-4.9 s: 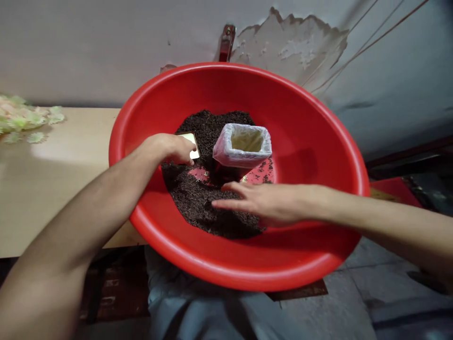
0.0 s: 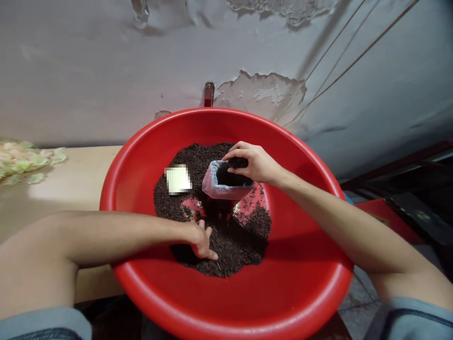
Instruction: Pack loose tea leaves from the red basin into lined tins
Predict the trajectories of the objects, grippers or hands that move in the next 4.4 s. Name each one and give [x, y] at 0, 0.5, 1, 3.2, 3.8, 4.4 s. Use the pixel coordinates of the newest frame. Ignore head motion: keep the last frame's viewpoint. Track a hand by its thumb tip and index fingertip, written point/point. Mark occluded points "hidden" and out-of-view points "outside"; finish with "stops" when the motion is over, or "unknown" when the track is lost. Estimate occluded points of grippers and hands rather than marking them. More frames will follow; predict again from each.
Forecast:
left hand: [217, 263]/[211, 229] [207, 263]/[213, 237] [208, 243]/[223, 229] [227, 160]/[236, 161] [212, 161]/[218, 162] [201, 160]/[213, 164]
right hand: [228, 169]/[222, 162] [227, 164]/[222, 164] [236, 144]/[240, 153] [190, 244]/[203, 231] [180, 227]/[179, 211] [223, 156]/[228, 144]

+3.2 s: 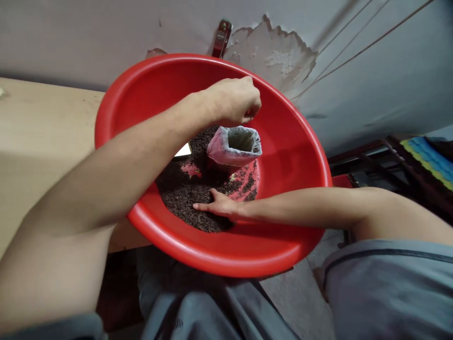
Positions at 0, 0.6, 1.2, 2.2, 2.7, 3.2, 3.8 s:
left hand: [244, 120]/[250, 124] [225, 120]/[228, 124] [211, 118]/[221, 126] [215, 124]/[224, 126] [208, 193]/[208, 183] [198, 225]/[202, 205] [195, 207]/[202, 203]
right hand: [190, 206]/[200, 196] [191, 187]/[186, 172] [247, 111]/[250, 99] [241, 162]/[223, 153] [254, 133]/[262, 136] [241, 131]/[240, 135] [250, 117]/[247, 123]

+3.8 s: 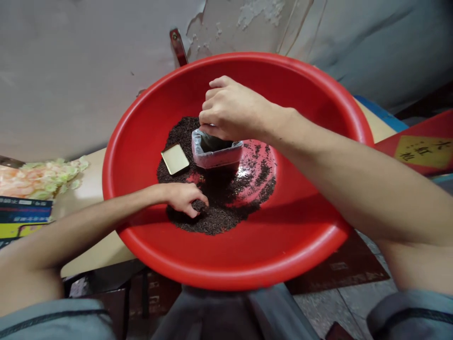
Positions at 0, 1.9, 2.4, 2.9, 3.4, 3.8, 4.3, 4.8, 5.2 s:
left hand: [195, 215]/[206, 209] [205, 132]/[211, 106] [196, 120]/[201, 92] [182, 123]/[193, 105] [182, 126]/[188, 120] [179, 126]/[186, 123] [177, 127]/[184, 127] [182, 128]/[189, 127] [204, 164]/[205, 167]
right hand: [196, 125]/[208, 126] [185, 181]/[173, 176] [222, 221]/[210, 235] [194, 211]/[187, 214] [180, 208]/[172, 201] [174, 171]/[174, 148] [197, 147]/[202, 140] [209, 139]/[217, 133] [217, 132]/[210, 130]

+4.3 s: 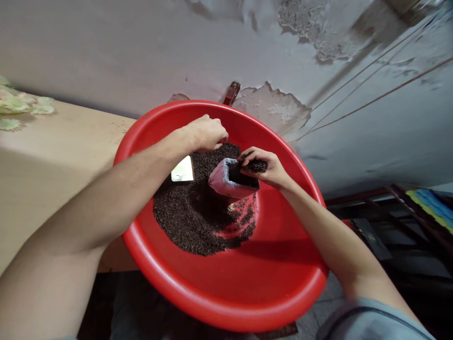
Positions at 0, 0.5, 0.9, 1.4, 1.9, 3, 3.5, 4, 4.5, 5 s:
left hand: [219, 144]/[220, 146] [225, 149]/[227, 150] [247, 190]/[243, 192] [189, 247]/[206, 247] [168, 231]/[177, 226] [242, 170]/[252, 172] [252, 169]/[267, 168] [245, 173]/[272, 148] [240, 143]/[271, 113] [236, 146]/[262, 124]
right hand: [240, 172]/[244, 168] [242, 169]/[244, 167] [249, 167]/[240, 162] [238, 169]/[230, 165] [244, 162]/[236, 157] [266, 160]/[260, 156] [269, 155]/[265, 150] [234, 216]/[232, 211] [191, 239]/[167, 227] [172, 214]/[154, 208]

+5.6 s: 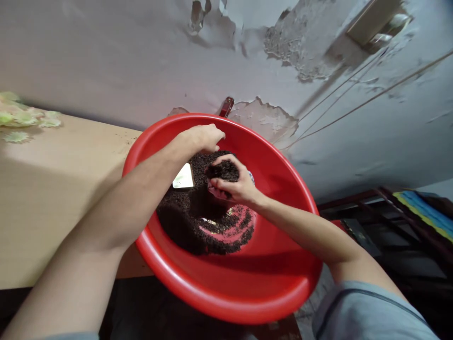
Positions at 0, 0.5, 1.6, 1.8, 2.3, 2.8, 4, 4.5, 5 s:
left hand: [216, 150]/[223, 142] [219, 160]/[225, 160] [219, 161]/[225, 161] [218, 162]/[225, 161] [209, 155]/[222, 155] [211, 156]/[217, 153] [203, 160]/[210, 149] unknown
right hand: [211, 181]/[214, 166] [238, 176]/[239, 164] [242, 185]/[233, 193] [247, 185]/[238, 194] [223, 204]/[215, 203] [188, 248]/[181, 212] [170, 200]/[164, 191] [234, 178]/[233, 170] [235, 177]/[232, 173]

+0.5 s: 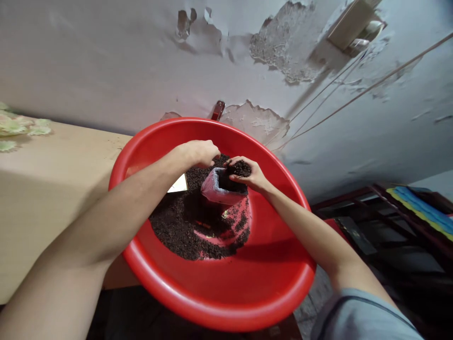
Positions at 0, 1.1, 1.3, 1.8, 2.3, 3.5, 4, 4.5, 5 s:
left hand: [210, 164]/[216, 163] [210, 165]/[216, 164] [209, 165]/[217, 164] [200, 159]/[213, 158] [201, 160]/[208, 157] [195, 164]/[202, 152] unknown
right hand: [229, 179]/[230, 167] [234, 187]/[226, 196] [239, 187]/[231, 197] [214, 207]/[207, 207] [182, 255]/[174, 217] [163, 206]/[155, 197] [225, 181]/[224, 172] [226, 180]/[224, 176] [226, 180]/[222, 179]

